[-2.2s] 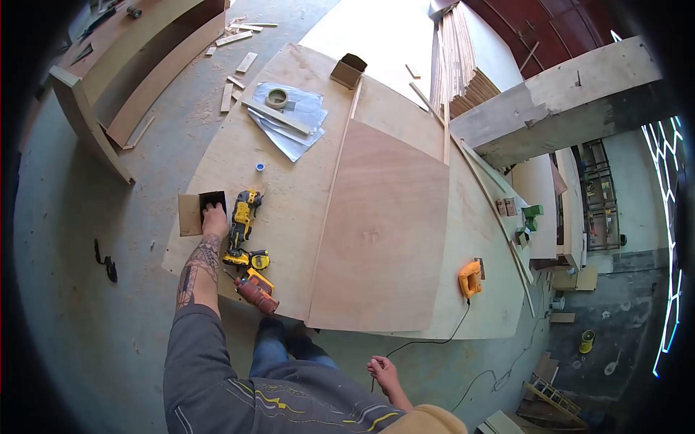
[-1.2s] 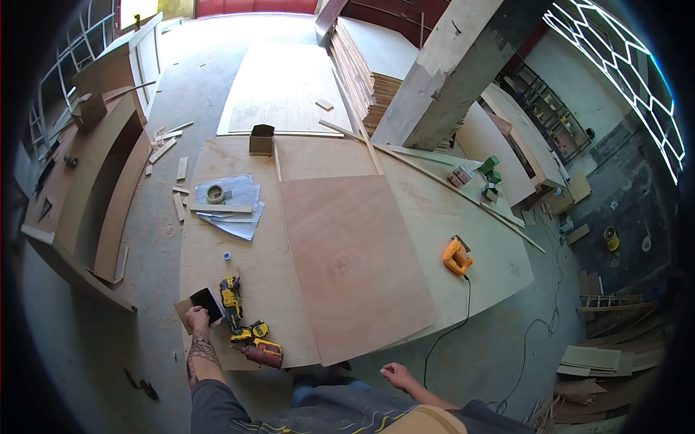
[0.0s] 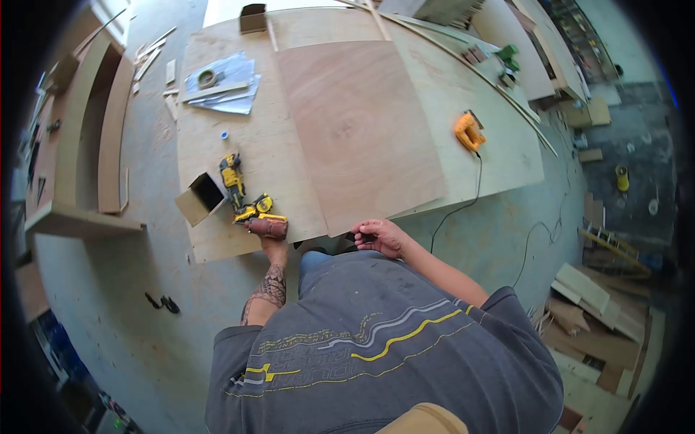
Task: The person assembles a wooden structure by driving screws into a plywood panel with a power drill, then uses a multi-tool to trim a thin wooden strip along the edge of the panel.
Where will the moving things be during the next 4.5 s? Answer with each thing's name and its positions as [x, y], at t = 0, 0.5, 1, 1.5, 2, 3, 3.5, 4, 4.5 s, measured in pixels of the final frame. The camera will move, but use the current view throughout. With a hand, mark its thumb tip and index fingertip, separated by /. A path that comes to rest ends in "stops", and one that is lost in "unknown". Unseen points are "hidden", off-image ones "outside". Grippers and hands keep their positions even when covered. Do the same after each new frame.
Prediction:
red and yellow cordless drill: [268, 227] [347, 230] [445, 232] [447, 205] [442, 196] [429, 194] [439, 194] [438, 194] [453, 211]
left hand: [281, 228]/[263, 223] [356, 242]/[348, 232] [444, 244]/[438, 229] [448, 214]/[440, 206] [443, 204]/[434, 201] [430, 203]/[421, 201] [437, 202]/[431, 203] [437, 202]/[431, 206] [452, 220]/[445, 221]
right hand: [362, 226]/[354, 230] [400, 226]/[396, 229] [448, 218]/[445, 217] [442, 201]/[441, 199] [440, 195]/[439, 192] [444, 217]/[440, 216] [441, 225]/[436, 218] [446, 226]/[441, 227] [449, 215]/[445, 217]

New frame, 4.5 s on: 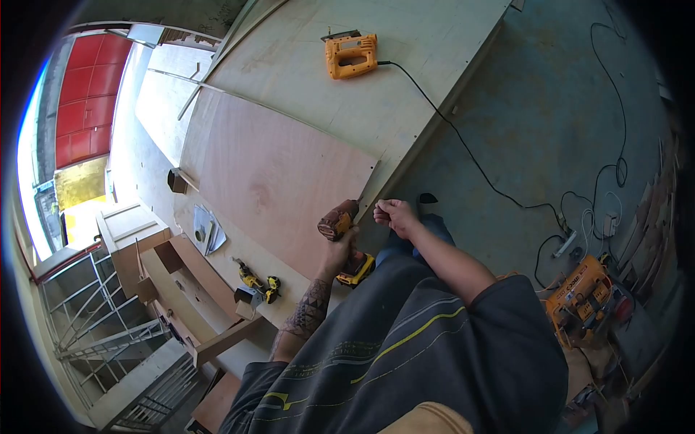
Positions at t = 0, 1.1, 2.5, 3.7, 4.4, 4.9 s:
red and yellow cordless drill: [340, 225] [313, 304] [314, 297] [323, 288] [332, 254] [332, 251]
left hand: [356, 228]/[355, 230] [316, 306]/[317, 306] [318, 296]/[314, 291] [330, 289]/[324, 278] [337, 256]/[334, 255] [338, 251]/[335, 252]
right hand: [379, 200]/[376, 206] [319, 281]/[315, 284] [328, 274]/[326, 276] [334, 253]/[331, 255] [346, 230]/[341, 232] [344, 227]/[340, 231]

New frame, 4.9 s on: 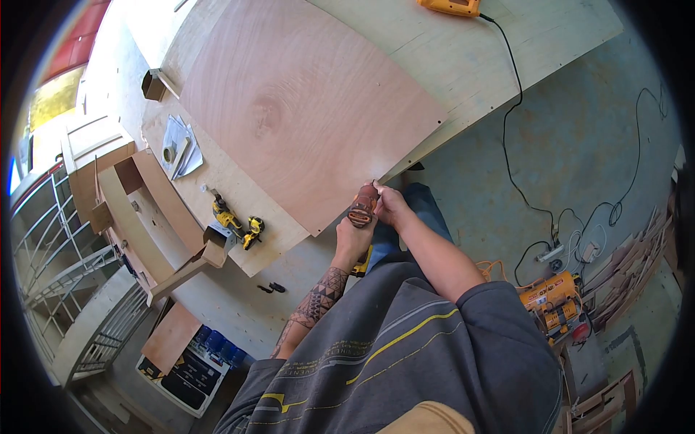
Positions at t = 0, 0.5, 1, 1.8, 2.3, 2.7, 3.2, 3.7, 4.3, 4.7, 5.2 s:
red and yellow cordless drill: [362, 209] [361, 208] [359, 207] [361, 203] [350, 200] [235, 240] [201, 205] stops
left hand: [376, 215]/[366, 212] [373, 218]/[364, 203] [372, 218]/[363, 201] [374, 211]/[364, 193] [370, 204]/[368, 212] [249, 228]/[246, 225] [211, 192]/[211, 193] [235, 191]/[234, 192] [201, 133]/[200, 129] stops
right hand: [375, 180]/[367, 183] [375, 181]/[367, 183] [382, 185]/[376, 189] [400, 151]/[406, 162] [403, 150]/[409, 162] [405, 166]/[403, 168] [235, 174]/[239, 165] [231, 156]/[217, 146] [199, 126]/[200, 119] [183, 104]/[187, 88] [186, 103]/[187, 90]

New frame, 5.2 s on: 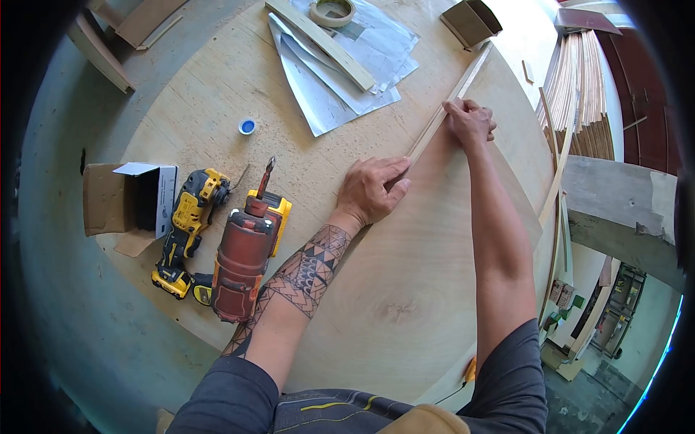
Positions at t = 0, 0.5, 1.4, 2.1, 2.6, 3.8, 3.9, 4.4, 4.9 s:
red and yellow cordless drill: [245, 257] [245, 257] [245, 257] [245, 257] [245, 257] [245, 257] [245, 257] [245, 257] [274, 232]
small black screw: hidden hidden hidden hidden hidden [282, 151] [280, 150] [277, 149] [315, 145]
left hand: [405, 181]/[407, 163] [403, 181]/[408, 162] [447, 159]/[446, 136] [463, 146]/[454, 139] [470, 146]/[459, 141] [290, 148]/[284, 139] [286, 152]/[280, 143] [262, 163]/[270, 147] [293, 248]/[288, 221]
right hand: [445, 106]/[459, 105] [441, 106]/[458, 104] [454, 144]/[460, 142] [457, 144]/[463, 142] [460, 144]/[463, 139] [426, 142]/[441, 138] stops

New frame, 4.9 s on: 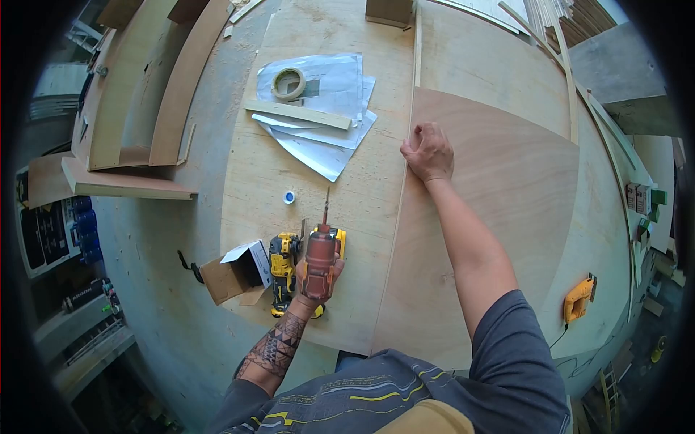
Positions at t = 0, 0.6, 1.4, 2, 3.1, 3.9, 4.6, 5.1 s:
red and yellow cordless drill: [320, 260] [380, 113] [399, 103] [419, 83] [379, 146] [339, 257] [364, 294] [382, 292]
small black screw: [328, 194] [417, 97] [422, 99] hidden [419, 100] stops
left hand: [343, 263]/[334, 248] [394, 130]/[389, 126] [404, 121]/[392, 125] [417, 104]/[396, 111] [394, 157]/[384, 170] [345, 263]/[334, 268] [376, 296]/[367, 298] [386, 295]/[373, 296]
right hand: [409, 140]/[419, 130] [411, 141]/[420, 130] [412, 141]/[421, 130] [411, 141]/[422, 131] [422, 137]/[424, 127] [424, 237]/[426, 233] [405, 256]/[402, 248] [401, 257]/[401, 252]

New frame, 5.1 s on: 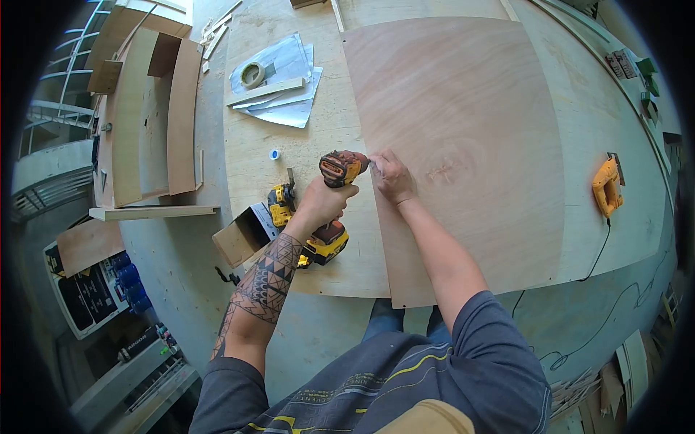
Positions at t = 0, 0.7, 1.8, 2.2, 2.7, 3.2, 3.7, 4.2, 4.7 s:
red and yellow cordless drill: [340, 176] [349, 171] [342, 236] [358, 305] [360, 301] [370, 301] [370, 302] [371, 299] [369, 294]
left hand: [355, 189]/[346, 195] [356, 186]/[346, 188] [360, 246]/[356, 246] [374, 314]/[370, 310] [374, 312]/[369, 310] [380, 315]/[374, 303] [380, 313]/[373, 292] [383, 310]/[376, 287] [383, 304]/[378, 301]
right hand: [373, 163]/[371, 158] [379, 164]/[376, 153] [392, 175]/[390, 171] [393, 269]/[392, 267] [391, 275]/[390, 273] [396, 277]/[390, 278] [402, 273]/[391, 272] [428, 267]/[426, 260] [424, 270]/[426, 260]

